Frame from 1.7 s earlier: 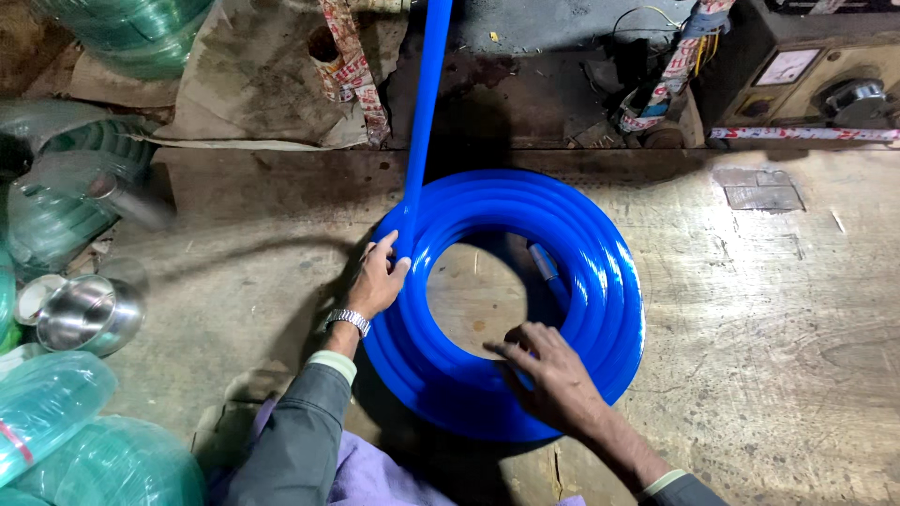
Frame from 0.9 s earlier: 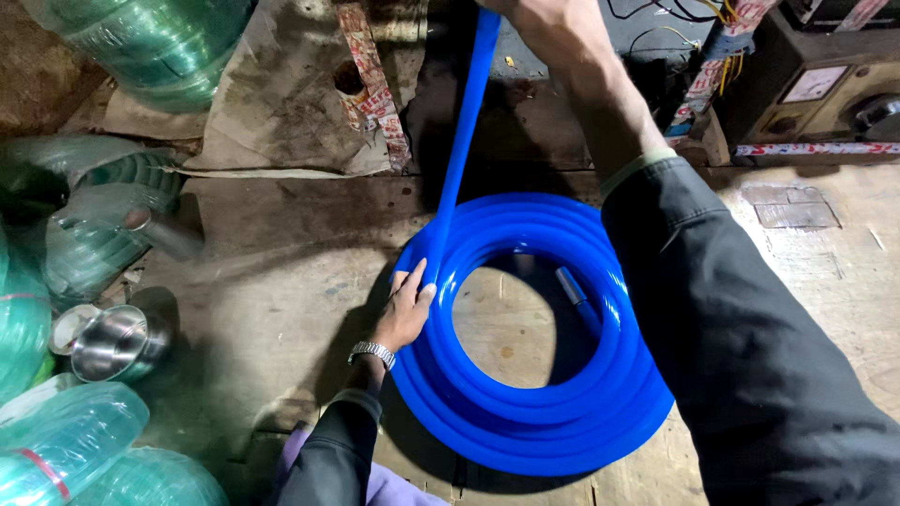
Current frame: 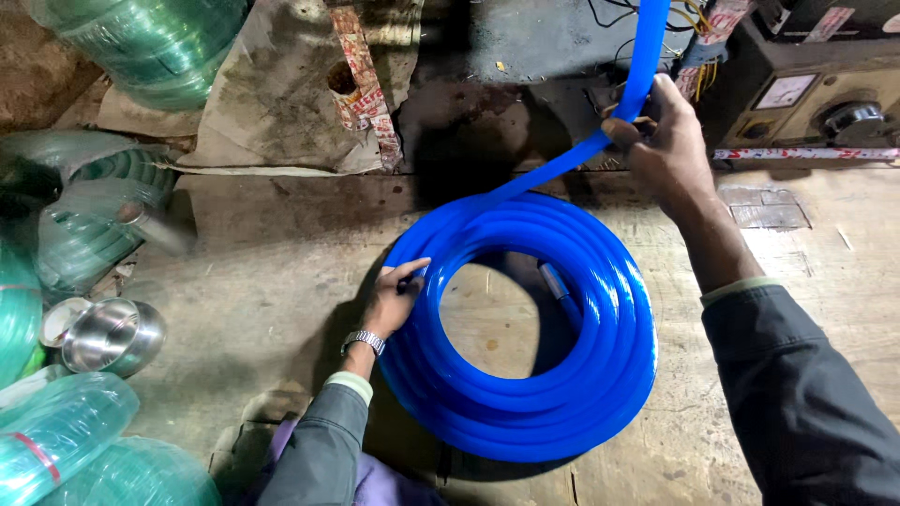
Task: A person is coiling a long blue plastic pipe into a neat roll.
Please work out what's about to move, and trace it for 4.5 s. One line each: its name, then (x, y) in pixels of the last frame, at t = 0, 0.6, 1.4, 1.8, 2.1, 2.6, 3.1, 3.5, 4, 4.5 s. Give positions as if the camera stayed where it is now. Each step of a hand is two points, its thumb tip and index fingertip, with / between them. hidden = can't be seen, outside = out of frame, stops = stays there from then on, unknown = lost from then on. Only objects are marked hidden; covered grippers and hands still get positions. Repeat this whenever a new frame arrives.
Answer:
left hand: (418, 281)/(428, 261) (423, 264)/(440, 245) (424, 265)/(441, 245) (424, 264)/(440, 245) (424, 265)/(441, 245) (411, 274)/(427, 258) (417, 299)/(422, 274) (416, 321)/(420, 295) (419, 329)/(418, 298) (417, 321)/(414, 297)
right hand: (607, 126)/(622, 109) (618, 165)/(631, 145) (618, 198)/(631, 178) (629, 211)/(642, 191) (625, 224)/(638, 202) (620, 246)/(630, 227) (643, 227)/(663, 195) (655, 249)/(670, 227) (653, 297)/(676, 277) (641, 307)/(673, 289)

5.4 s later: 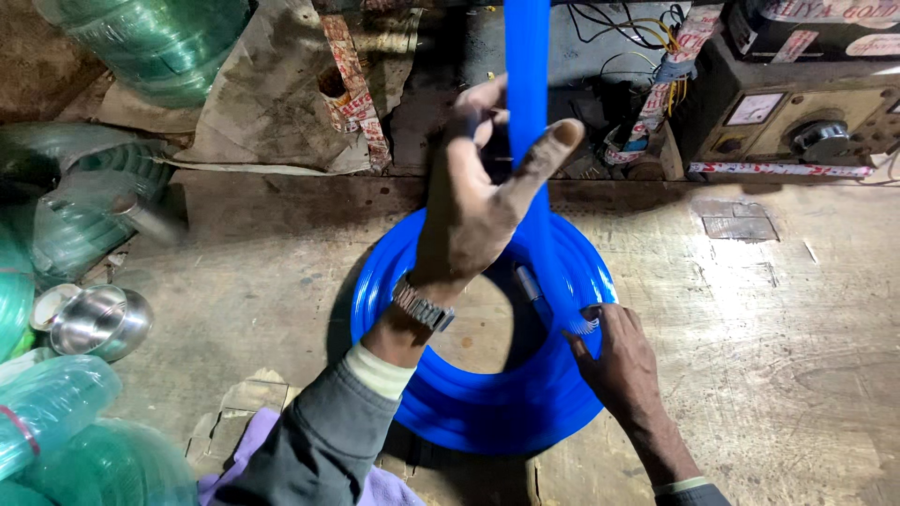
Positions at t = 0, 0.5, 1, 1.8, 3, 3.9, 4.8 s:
blue plastic pipe: (537, 239) (481, 252) (493, 240) (483, 241) stops
left hand: (567, 137)/(524, 86) (468, 206)/(485, 169) (509, 282)/(543, 256) (512, 342)/(517, 350) (482, 368)/(495, 406) (449, 371)/(464, 407) (420, 365)/(444, 389)
right hand: (568, 335)/(587, 316) (602, 340)/(584, 311) (599, 317)/(606, 309) (581, 317)/(598, 306) (585, 318)/(598, 302) (581, 346)/(596, 315) (549, 396)/(545, 388)

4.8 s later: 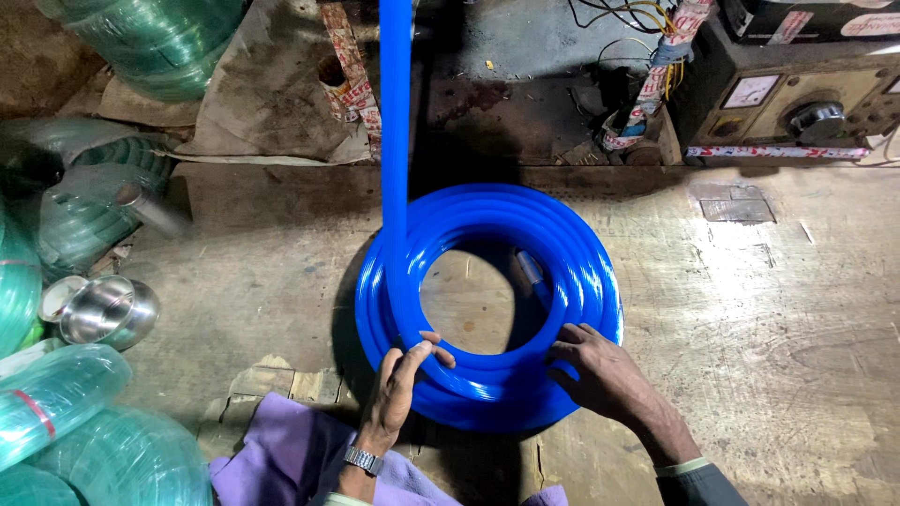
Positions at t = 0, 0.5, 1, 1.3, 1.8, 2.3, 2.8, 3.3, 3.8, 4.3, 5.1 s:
left hand: (424, 344)/(448, 367) (421, 349)/(429, 345) (402, 314)/(395, 305) (391, 290)/(375, 277) (382, 290)/(377, 293) (384, 292)/(383, 297) (388, 286)/(378, 277) (391, 291)/(370, 274) (390, 289)/(368, 270) (389, 284)/(375, 273) (386, 270)/(377, 256)
right hand: (550, 374)/(547, 367) (538, 392)/(534, 391) (517, 394)/(515, 386) (507, 395)/(509, 394) (507, 386)/(502, 385) (489, 398)/(475, 389) (475, 391)/(472, 387) (467, 397)/(453, 381) (472, 395)/(451, 378) (470, 393)/(454, 378) (466, 383)/(461, 377)

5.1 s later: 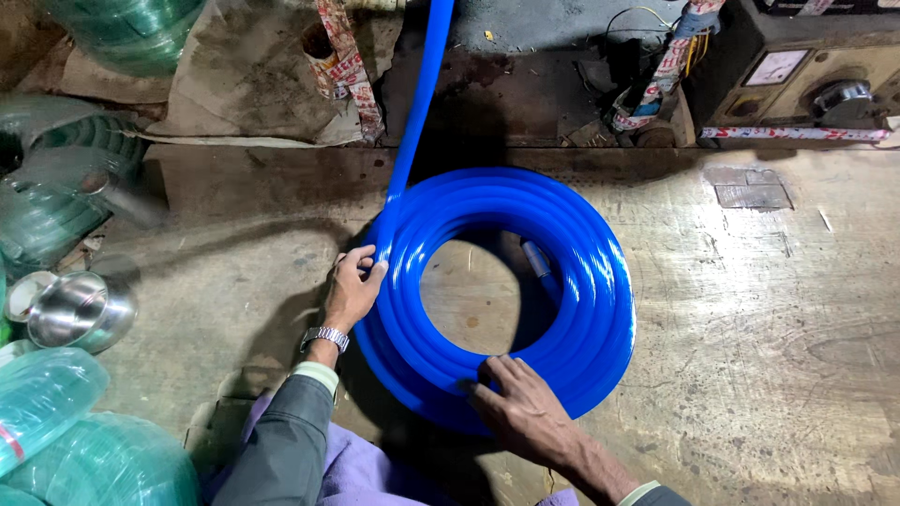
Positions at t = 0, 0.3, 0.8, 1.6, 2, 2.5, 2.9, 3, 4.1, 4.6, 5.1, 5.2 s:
left hand: (383, 263)/(373, 248) (385, 252)/(385, 228) (387, 247)/(393, 224) (385, 250)/(402, 230) (388, 249)/(402, 225) (392, 241)/(408, 217) (391, 241)/(408, 219) (391, 241)/(409, 219) (386, 278)/(390, 250) (392, 312)/(381, 274) (390, 324)/(374, 293) (388, 321)/(370, 292)
right hand: (472, 389)/(467, 383) (491, 311)/(491, 288) (445, 5)/outside (591, 86)/(597, 76) (582, 111)/(599, 92) (574, 126)/(592, 107) (604, 133)/(619, 117) (599, 141)/(615, 126) (602, 190)/(617, 169) (599, 203)/(616, 189) (645, 168)/(666, 123) (649, 186)/(665, 151)

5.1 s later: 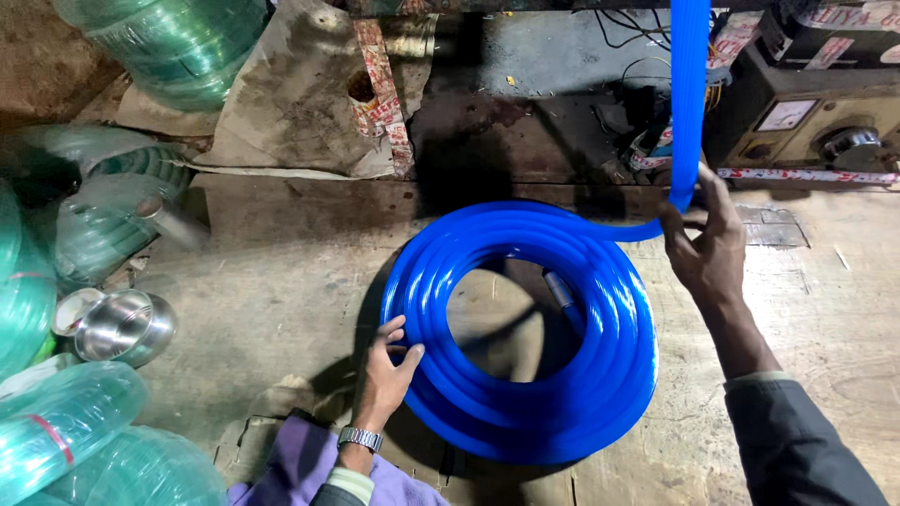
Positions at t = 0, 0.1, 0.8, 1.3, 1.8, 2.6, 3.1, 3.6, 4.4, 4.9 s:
blue plastic pipe: (517, 239) (516, 239) (517, 244) (588, 251) (567, 251) (544, 251) (531, 250) (526, 248) (520, 244) (518, 245)
left hand: (417, 348)/(402, 317) (416, 345)/(399, 316) (516, 345)/(519, 343) (646, 186)/(601, 146) (611, 215)/(597, 199) (576, 299)/(610, 292) (719, 370)/(712, 346) (639, 360)/(642, 386) (620, 379)/(633, 404) (610, 397)/(621, 425)
right hand: (665, 206)/(683, 166) (668, 222)/(683, 191) (649, 303)/(672, 280) (610, 321)/(623, 292) (620, 328)/(619, 292) (637, 316)/(625, 302) (645, 343)/(634, 317) (642, 327)/(644, 308) (636, 337)/(645, 310) (638, 345)/(642, 313)

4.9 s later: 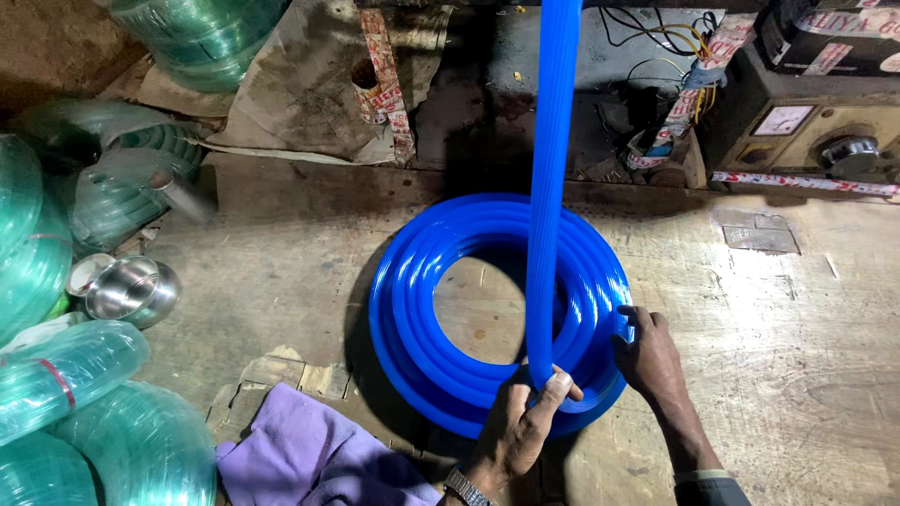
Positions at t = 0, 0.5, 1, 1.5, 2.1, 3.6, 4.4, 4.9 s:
left hand: (564, 375)/(575, 403) (551, 386)/(563, 416) (507, 331)/(503, 325) (444, 313)/(479, 306) (450, 324)/(460, 337) (427, 334)/(430, 377) (417, 336)/(417, 343) (403, 338)/(403, 334)
right hand: (614, 337)/(621, 307) (606, 350)/(625, 310) (598, 360)/(628, 318) (600, 362)/(632, 317) (604, 361)/(624, 325) (557, 413)/(566, 416) (505, 420)/(509, 413) (499, 415)/(506, 417)

